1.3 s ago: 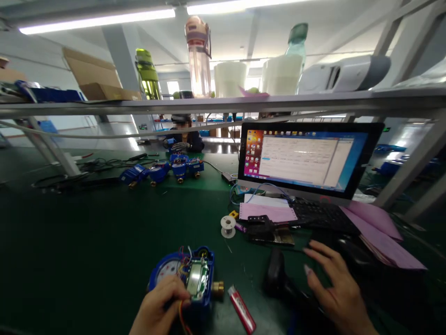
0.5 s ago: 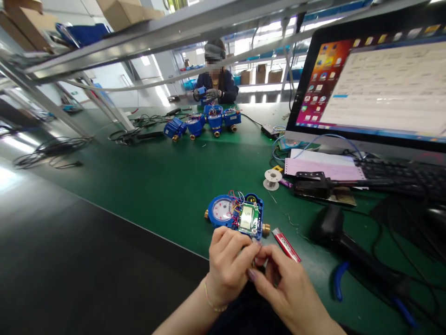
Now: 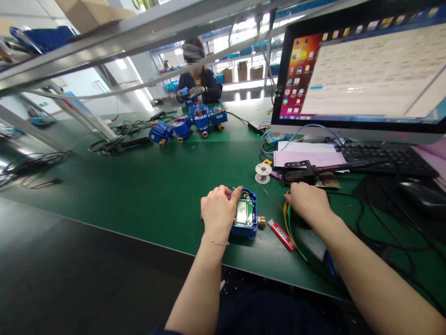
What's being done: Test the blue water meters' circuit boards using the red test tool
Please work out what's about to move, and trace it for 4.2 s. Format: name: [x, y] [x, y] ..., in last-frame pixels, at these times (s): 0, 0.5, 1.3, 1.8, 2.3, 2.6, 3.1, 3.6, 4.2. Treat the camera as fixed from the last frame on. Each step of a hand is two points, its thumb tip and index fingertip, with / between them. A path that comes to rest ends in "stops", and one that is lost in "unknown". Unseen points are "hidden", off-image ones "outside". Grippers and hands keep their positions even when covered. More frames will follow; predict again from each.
blue water meter with open circuit board: [238, 213] [235, 217] [235, 214] [235, 215] [234, 220] [234, 225] stops
red lighter-shaped test tool: [282, 234] [282, 234] [282, 234] [282, 234] [277, 229] [284, 217] [260, 205] [255, 205] [258, 208]
test cable with yellow and green clips: [287, 216] [277, 226] stops
left hand: [239, 186]/[230, 197] [231, 203]/[235, 202] [223, 198]/[227, 203] [228, 201]/[229, 201] [234, 218]/[235, 220] [233, 224]/[235, 227] [238, 220]/[237, 224] [237, 216]/[238, 220] [237, 216]/[237, 219]
right hand: [286, 192]/[293, 195] [236, 198]/[228, 192] [239, 199]/[238, 199] [236, 196]/[237, 197] [282, 233]/[283, 230] [285, 221]/[283, 220] [255, 211]/[259, 218] [244, 195]/[262, 213] [245, 199]/[260, 213]

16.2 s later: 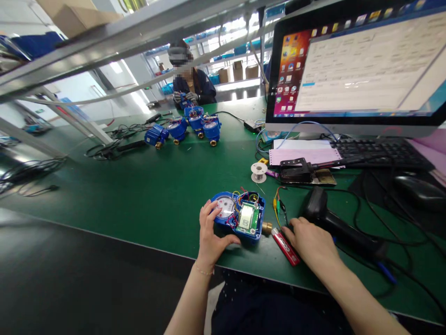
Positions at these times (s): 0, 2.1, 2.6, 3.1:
test cable with yellow and green clips: [279, 206] [250, 264] [250, 258] [250, 255]
left hand: [240, 239]/[221, 209] [239, 239]/[245, 239] [239, 236]/[245, 235] [238, 235]/[244, 233]

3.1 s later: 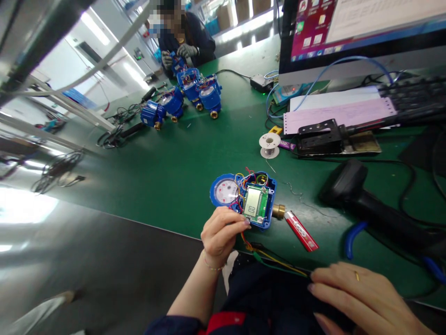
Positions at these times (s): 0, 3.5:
right hand: [327, 307]/[314, 292] outside

